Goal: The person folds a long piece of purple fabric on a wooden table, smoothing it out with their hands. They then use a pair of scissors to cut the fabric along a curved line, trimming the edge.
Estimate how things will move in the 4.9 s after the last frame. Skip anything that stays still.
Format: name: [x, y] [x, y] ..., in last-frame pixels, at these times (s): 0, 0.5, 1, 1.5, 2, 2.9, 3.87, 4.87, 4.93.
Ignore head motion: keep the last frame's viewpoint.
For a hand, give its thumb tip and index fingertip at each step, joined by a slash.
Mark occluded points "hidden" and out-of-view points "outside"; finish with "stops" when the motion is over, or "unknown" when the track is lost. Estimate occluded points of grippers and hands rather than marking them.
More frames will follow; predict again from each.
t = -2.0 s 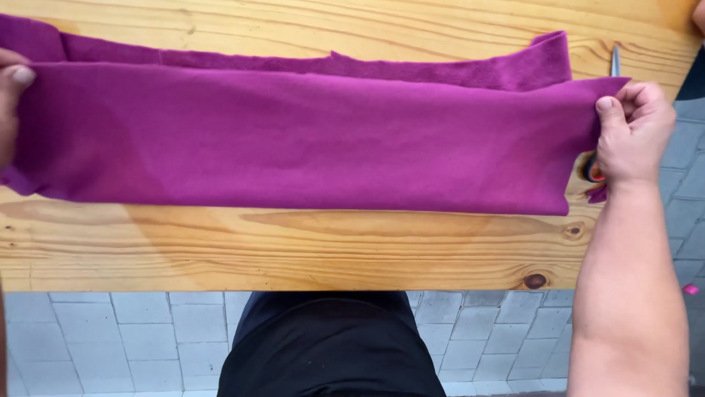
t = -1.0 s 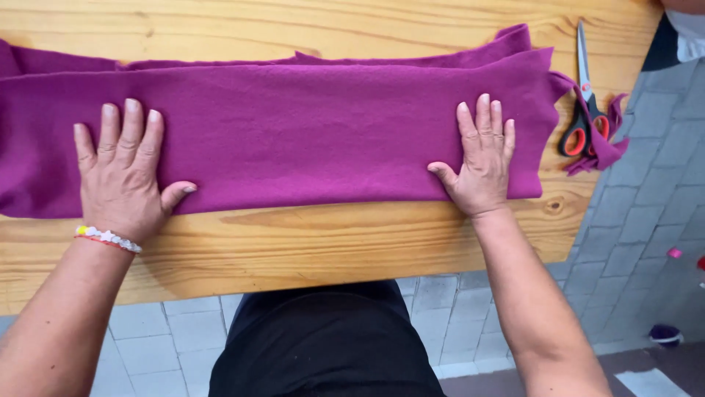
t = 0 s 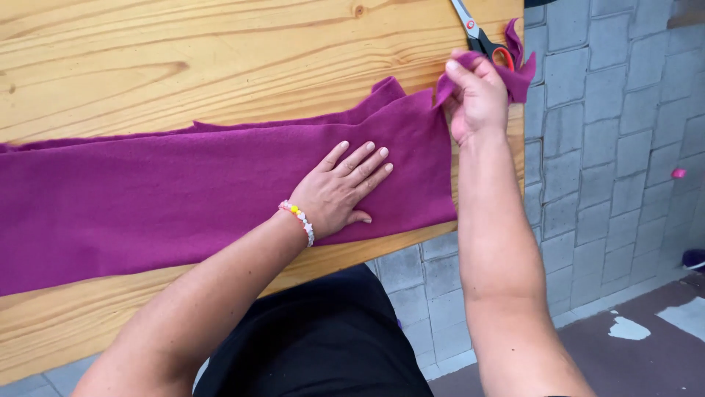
long purple fabric: [198, 198] [207, 198] [209, 197] [216, 197] [221, 193] [252, 168] [211, 192] [76, 263] [80, 259]
left hand: [371, 223]/[393, 167] [374, 218]/[394, 165] [375, 219]/[395, 163] [371, 217]/[393, 164] [372, 216]/[394, 162] [423, 108]/[420, 99] [229, 224]/[184, 171] outside outside
right hand: [446, 66]/[457, 55] [402, 111]/[389, 96] [409, 141]/[417, 121] [417, 144]/[418, 127] [453, 54]/[473, 38] [445, 211]/[455, 219] [351, 212]/[373, 147] [343, 213]/[351, 159] [313, 222]/[318, 167]

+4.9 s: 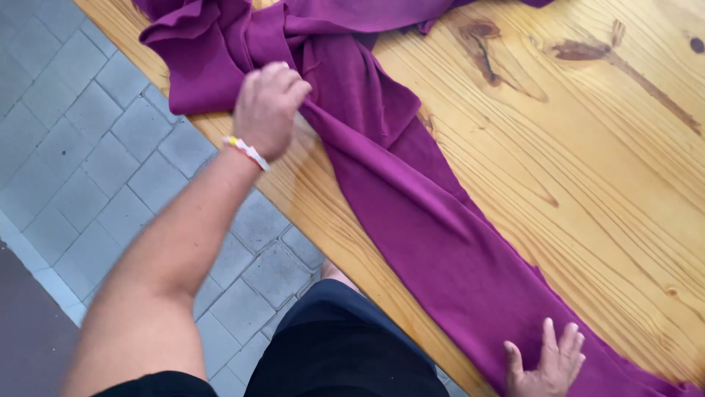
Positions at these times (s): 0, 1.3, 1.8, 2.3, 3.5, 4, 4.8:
long purple fabric: [413, 210] [389, 146] hidden hidden [371, 144] [382, 166] [385, 161]
left hand: [294, 107]/[312, 91] [277, 29]/[274, 5] unknown
right hand: [509, 345]/[550, 323] [449, 275]/[491, 261] [452, 272]/[490, 260] [452, 271]/[489, 258] [453, 270]/[488, 258] [457, 269]/[491, 258] [513, 247]/[513, 255]

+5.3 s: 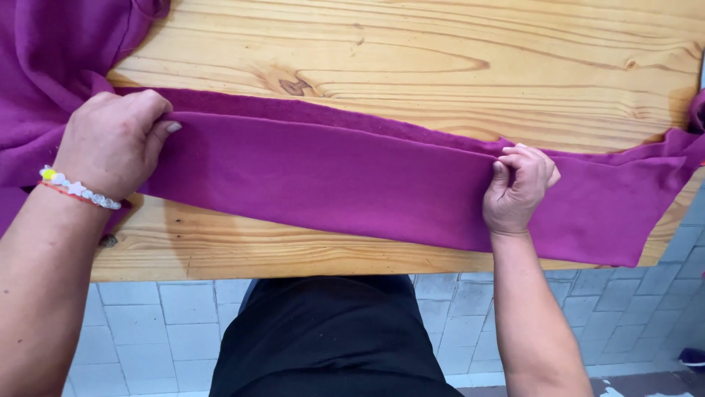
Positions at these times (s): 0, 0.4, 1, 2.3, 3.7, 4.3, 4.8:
long purple fabric: [308, 171] [308, 162] [266, 138] [209, 141] [131, 150] [314, 163] [447, 182]
left hand: [172, 120]/[159, 118] [185, 95]/[164, 94] [335, 211]/[347, 150] [64, 184]/[50, 184] [29, 209]/[7, 202] [288, 184]/[257, 111] [393, 222]/[357, 152]
right hand: [500, 160]/[501, 159] [491, 139]/[492, 142] [369, 209]/[391, 148] [276, 173]/[250, 148] [139, 17]/outside [429, 207]/[471, 152] [637, 217]/[674, 201]

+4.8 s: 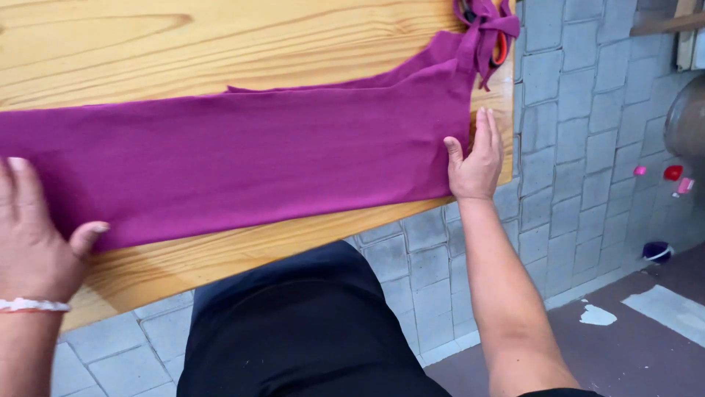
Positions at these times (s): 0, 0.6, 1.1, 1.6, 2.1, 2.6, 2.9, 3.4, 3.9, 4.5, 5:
long purple fabric: [187, 165] [233, 169] [181, 167] [181, 167] [181, 167] outside outside outside outside [149, 190] [149, 190]
left hand: [138, 230]/[58, 163] [257, 238]/[202, 177] [228, 199]/[152, 150] [105, 193]/outside outside outside outside outside outside outside [37, 211]/[50, 206]
right hand: [445, 140]/[478, 111] [468, 136]/[480, 136] [404, 162]/[429, 102] [389, 165]/[421, 101] [253, 169]/[260, 119] [129, 126]/[118, 122] [117, 126]/[113, 132] [115, 122]/[127, 112] [63, 207]/[54, 123] [183, 217]/[178, 133] [379, 174]/[414, 107]

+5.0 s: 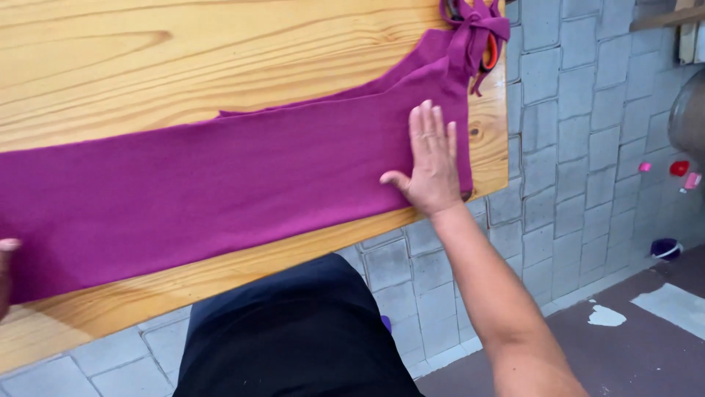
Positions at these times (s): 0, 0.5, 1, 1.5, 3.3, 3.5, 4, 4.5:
shorter cut piece of purple fabric: outside outside outside outside [184, 188] [247, 191] [296, 196] [274, 206]
left hand: [35, 229]/[49, 223] [123, 244]/[27, 191] [156, 229]/[62, 184] outside outside [79, 323]/[50, 291] [52, 213]/outside outside
right hand: [379, 182]/[413, 113] [409, 188]/[439, 122] [255, 222]/[222, 149] outside [426, 160]/[437, 110] [455, 170]/[460, 133] [450, 159]/[459, 137] [464, 158]/[472, 135]

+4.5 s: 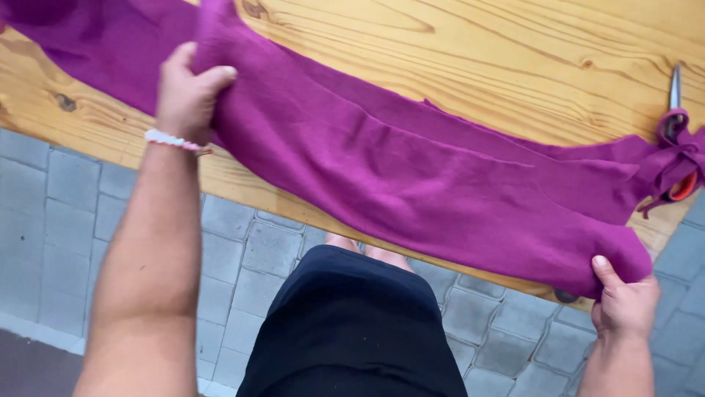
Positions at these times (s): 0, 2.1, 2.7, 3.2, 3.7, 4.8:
shorter cut piece of purple fabric: [402, 187] [373, 148] [369, 153] [364, 151] [362, 142] [345, 135]
left hand: [233, 73]/[223, 59] [182, 73]/[174, 55] [170, 90]/[168, 77] [154, 73]/[139, 84] [164, 68]/[142, 73] [159, 53]/[138, 58]
right hand: [595, 257]/[618, 242] [567, 246]/[581, 236] [569, 244]/[595, 227] [579, 237]/[595, 233] [572, 243]/[594, 229] [579, 241]/[586, 239]

